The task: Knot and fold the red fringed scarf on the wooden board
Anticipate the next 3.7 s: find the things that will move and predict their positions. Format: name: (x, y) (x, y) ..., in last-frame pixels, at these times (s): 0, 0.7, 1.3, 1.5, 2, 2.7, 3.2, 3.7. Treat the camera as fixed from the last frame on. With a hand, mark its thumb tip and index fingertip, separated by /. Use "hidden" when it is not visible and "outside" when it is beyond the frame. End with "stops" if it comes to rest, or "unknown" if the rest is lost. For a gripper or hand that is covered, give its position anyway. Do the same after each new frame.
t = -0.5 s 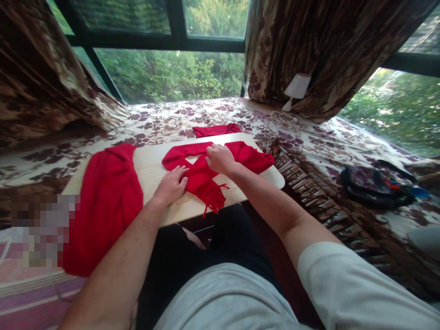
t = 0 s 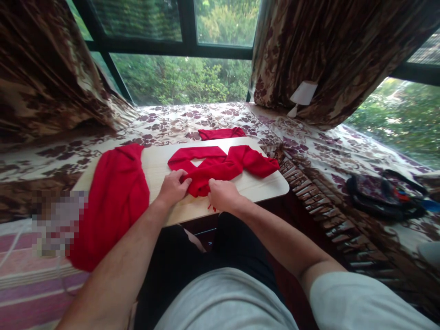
left hand: (190, 179)/(188, 179) (191, 177)/(190, 179) (189, 176)/(189, 176) (189, 174)/(189, 169) (195, 179)/(193, 171) (197, 185)/(196, 175) (197, 186)/(196, 175) unknown
right hand: (209, 193)/(210, 189) (205, 194)/(204, 190) (211, 194)/(206, 189) (213, 176)/(214, 173) (213, 163)/(213, 162) (219, 169)/(224, 169) (220, 172)/(221, 166) (208, 178)/(208, 175)

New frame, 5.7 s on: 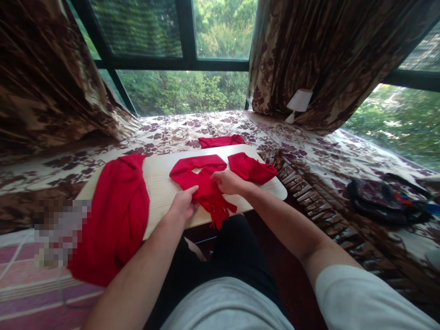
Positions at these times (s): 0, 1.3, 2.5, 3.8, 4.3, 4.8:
red fringed scarf: (206, 182) (211, 171) (204, 181) (201, 192) (199, 194) (185, 181)
left hand: (198, 188)/(199, 184) (194, 172)/(194, 162) (183, 186)/(184, 184) (170, 206)/(182, 203) (157, 212)/(171, 206) (130, 220)/(150, 207)
right hand: (219, 183)/(212, 181) (200, 175)/(195, 178) (205, 180)/(203, 175) (222, 180)/(222, 179) unknown

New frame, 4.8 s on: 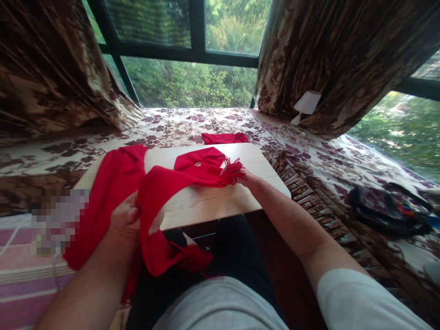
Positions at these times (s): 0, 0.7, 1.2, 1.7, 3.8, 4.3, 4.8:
red fringed scarf: (189, 177) (188, 175) (190, 176) (200, 183) (196, 179) (191, 178) (191, 177)
left hand: (132, 214)/(153, 202) (142, 179)/(155, 164) (141, 181)/(154, 164) (134, 207)/(146, 202) (169, 164)/(179, 157) (171, 164)/(184, 159) (170, 163)/(185, 158)
right hand: (225, 175)/(224, 176) (230, 183)/(226, 182) (225, 192)/(224, 187) (227, 192)/(226, 190) (205, 198)/(200, 184) (197, 189)/(200, 190) (178, 198)/(191, 197)

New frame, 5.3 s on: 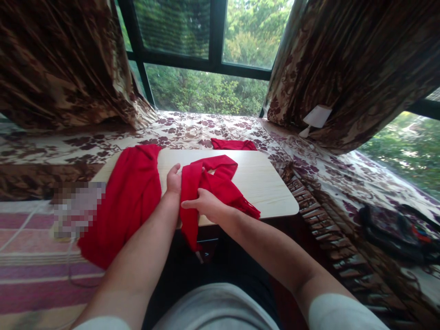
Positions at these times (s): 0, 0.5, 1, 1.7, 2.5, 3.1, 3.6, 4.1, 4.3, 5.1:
red fringed scarf: (208, 182) (207, 183) (220, 182) (212, 181) (214, 184) (212, 181) (214, 182) (216, 184) stops
left hand: (182, 164)/(196, 161) (182, 164)/(197, 161) (182, 164)/(191, 165) (197, 160)/(197, 161) (201, 163)/(198, 150) (195, 160)/(187, 154) (191, 165)/(194, 163) (195, 165)/(197, 160) stops
right hand: (178, 206)/(183, 200) (185, 224)/(184, 223) (232, 170)/(221, 159) (219, 132)/(213, 126) (222, 117)/(221, 112) (215, 105)/(209, 95) (244, 119)/(239, 117) (259, 153)/(255, 152) (252, 161)/(249, 155) (224, 161)/(222, 156)

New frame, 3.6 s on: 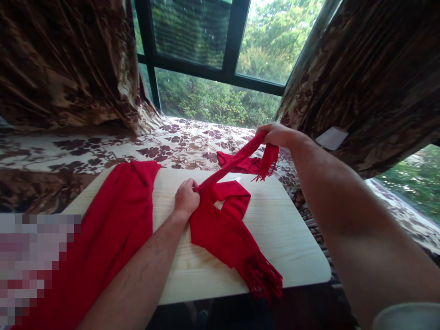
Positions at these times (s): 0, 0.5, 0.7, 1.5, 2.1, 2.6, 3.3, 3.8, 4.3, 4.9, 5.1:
left hand: (194, 192)/(197, 190) (199, 193)/(201, 186) (201, 193)/(201, 184) (197, 195)/(204, 183) (200, 190)/(201, 181) (195, 191)/(199, 190) (194, 191)/(197, 188) (195, 191)/(197, 190) (202, 187)/(197, 192) (199, 188)/(200, 188) (198, 188)/(200, 188)
right hand: (262, 144)/(256, 141) (276, 182)/(270, 181) (266, 191)/(262, 182) (233, 190)/(232, 182) (241, 183)/(237, 181) (242, 186)/(238, 186) (246, 190)/(241, 187) (247, 191)/(241, 186) (254, 191)/(248, 189) stops

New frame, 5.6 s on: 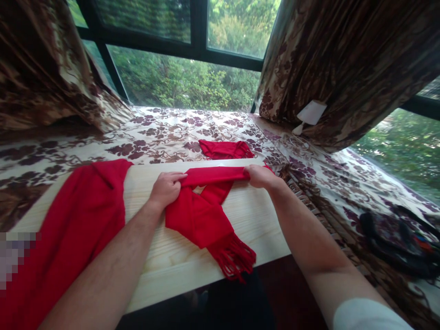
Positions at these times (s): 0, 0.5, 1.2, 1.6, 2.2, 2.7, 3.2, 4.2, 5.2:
left hand: (177, 182)/(187, 178) (187, 181)/(187, 176) (183, 180)/(185, 176) stops
right hand: (250, 180)/(243, 175) (215, 185)/(216, 167) (247, 178)/(241, 171) (263, 175)/(261, 174) (271, 166)/(272, 159) (271, 161)/(277, 153) (247, 161)/(249, 157) (215, 238)/(201, 222) (218, 248)/(198, 239)

